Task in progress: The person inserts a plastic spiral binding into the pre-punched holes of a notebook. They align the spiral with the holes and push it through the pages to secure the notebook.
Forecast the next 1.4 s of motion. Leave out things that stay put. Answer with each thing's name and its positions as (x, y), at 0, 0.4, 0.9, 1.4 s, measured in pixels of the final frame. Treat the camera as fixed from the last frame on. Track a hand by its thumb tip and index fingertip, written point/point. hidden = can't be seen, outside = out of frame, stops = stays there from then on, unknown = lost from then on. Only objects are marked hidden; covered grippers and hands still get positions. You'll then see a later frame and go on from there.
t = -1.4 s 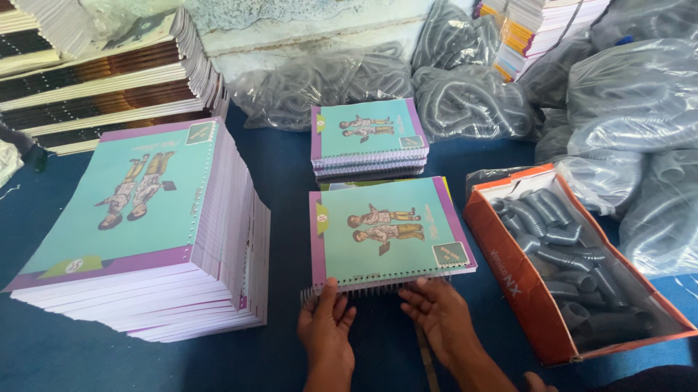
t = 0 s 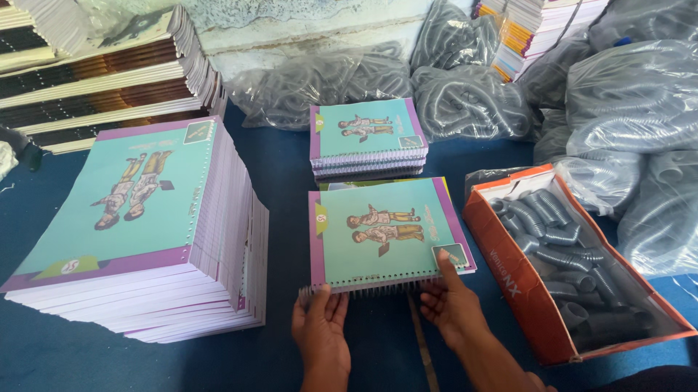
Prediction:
right hand: (444, 256)/(427, 281) (426, 276)/(424, 267) stops

